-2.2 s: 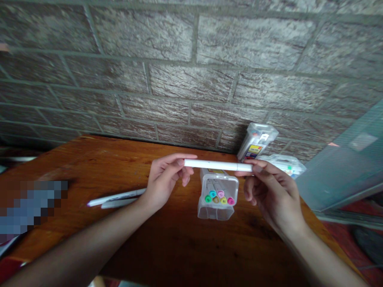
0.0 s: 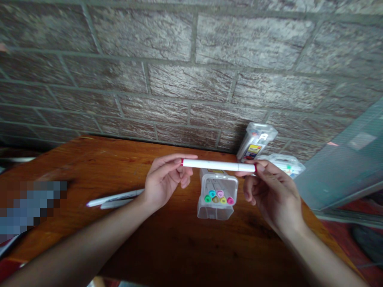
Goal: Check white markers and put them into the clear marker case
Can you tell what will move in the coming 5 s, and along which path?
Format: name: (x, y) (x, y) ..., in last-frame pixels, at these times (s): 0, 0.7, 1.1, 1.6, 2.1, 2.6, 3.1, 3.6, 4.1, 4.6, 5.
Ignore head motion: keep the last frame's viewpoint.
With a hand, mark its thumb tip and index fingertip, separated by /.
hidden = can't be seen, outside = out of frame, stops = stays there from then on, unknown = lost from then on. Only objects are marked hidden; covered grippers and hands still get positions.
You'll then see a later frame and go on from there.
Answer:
white marker with red ends: (218, 165) (219, 166) (220, 167) (221, 174) stops
left hand: (185, 162)/(196, 155) (189, 160)/(197, 158) (199, 166)/(198, 164) (203, 175)/(197, 171) (202, 173)/(199, 170) (199, 170)/(199, 168) (202, 173)/(198, 172) (202, 174)/(198, 170) (204, 175)/(200, 172) stops
right hand: (256, 163)/(248, 167) (250, 168)/(242, 161) (244, 170)/(241, 166) (235, 180)/(241, 172) (237, 179)/(241, 174) (239, 175)/(240, 172) (236, 179)/(239, 174) (236, 180)/(241, 174) stops

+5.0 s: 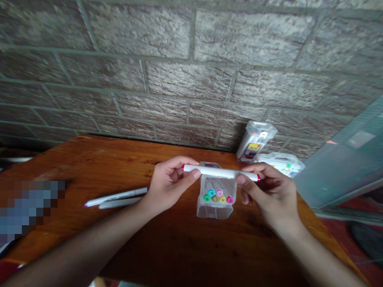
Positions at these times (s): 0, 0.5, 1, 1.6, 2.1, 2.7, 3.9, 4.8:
white marker with red ends: (221, 172) (219, 168) (219, 165) (219, 164) (218, 163) (221, 164) (221, 165) (220, 173)
left hand: (201, 173)/(200, 168) (197, 168)/(198, 163) (192, 163)/(197, 158) (186, 159)/(195, 152) (185, 158)/(195, 152) (183, 158)/(195, 156) (191, 160)/(196, 158) (203, 172)/(198, 171)
right hand: (235, 176)/(243, 175) (242, 172)/(240, 167) (247, 167)/(244, 164) (252, 165)/(244, 160) (254, 164)/(245, 161) (253, 162)/(251, 174) (255, 162)/(248, 173) (236, 178)/(240, 170)

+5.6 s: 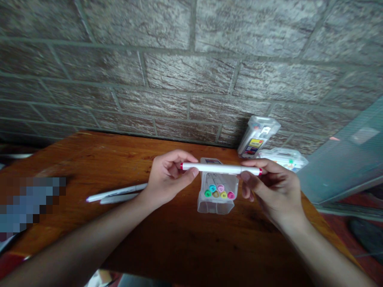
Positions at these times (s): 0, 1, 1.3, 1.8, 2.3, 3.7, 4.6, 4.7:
white marker with red ends: (221, 169) (222, 171) (222, 170) (221, 170) (221, 168) (219, 161) stops
left hand: (200, 169)/(199, 165) (204, 171)/(199, 168) (204, 168)/(199, 167) (205, 169)/(199, 166) (202, 166)/(197, 164) (185, 155)/(194, 150) stops
right hand: (240, 173)/(242, 165) (236, 174)/(242, 171) (242, 171)/(242, 170) (235, 174)/(238, 168) (244, 171)/(240, 166) (258, 163)/(247, 159) stops

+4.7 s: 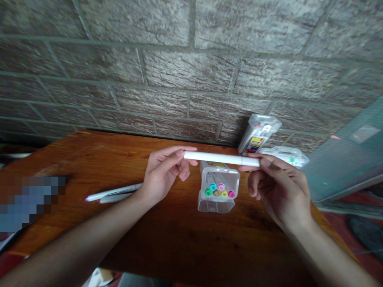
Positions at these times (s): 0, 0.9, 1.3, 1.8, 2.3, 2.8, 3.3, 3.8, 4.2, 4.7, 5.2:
white marker with red ends: (221, 159) (223, 158) (223, 158) (223, 158) (224, 159) (225, 162) (222, 168) stops
left hand: (187, 152)/(196, 148) (187, 153)/(196, 150) (187, 153)/(195, 149) (188, 153)/(195, 149) (190, 157)/(197, 150) (193, 160)/(198, 153) (204, 171)/(201, 162) (202, 167)/(203, 160) (204, 170)/(203, 164) stops
right hand: (259, 159)/(251, 156) (262, 157)/(257, 166) (263, 156)/(255, 168) (263, 156)/(256, 170) (264, 155)/(253, 165) (251, 164)/(250, 161) (235, 177)/(248, 167) (240, 171)/(243, 164) (239, 172)/(244, 168) stops

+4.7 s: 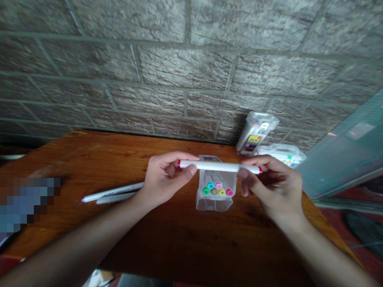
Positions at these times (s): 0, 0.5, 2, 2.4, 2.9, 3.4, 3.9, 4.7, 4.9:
left hand: (200, 169)/(202, 163) (200, 169)/(202, 163) (199, 169)/(202, 162) (200, 169)/(201, 163) (202, 170)/(201, 163) (190, 162)/(195, 154) (184, 156)/(194, 150) (182, 155)/(194, 148) (180, 155)/(193, 147)
right hand: (235, 171)/(241, 166) (237, 171)/(243, 167) (239, 172)/(243, 169) (236, 173)/(242, 169) (234, 173)/(242, 168) (244, 163)/(239, 158) (255, 159)/(243, 156) stops

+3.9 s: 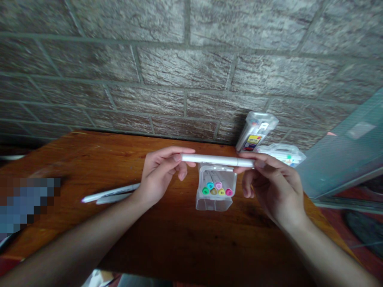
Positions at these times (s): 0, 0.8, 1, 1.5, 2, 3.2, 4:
left hand: (184, 156)/(193, 150) (181, 155)/(193, 148) (180, 155)/(193, 148) (180, 155)/(193, 148) (184, 156)/(193, 148) (179, 152)/(193, 147) (192, 160)/(195, 152)
right hand: (255, 159)/(243, 156) (256, 159)/(243, 155) (257, 159)/(243, 155) (259, 162)/(245, 155) (254, 160)/(244, 156) (258, 159)/(244, 154) (246, 161)/(242, 157)

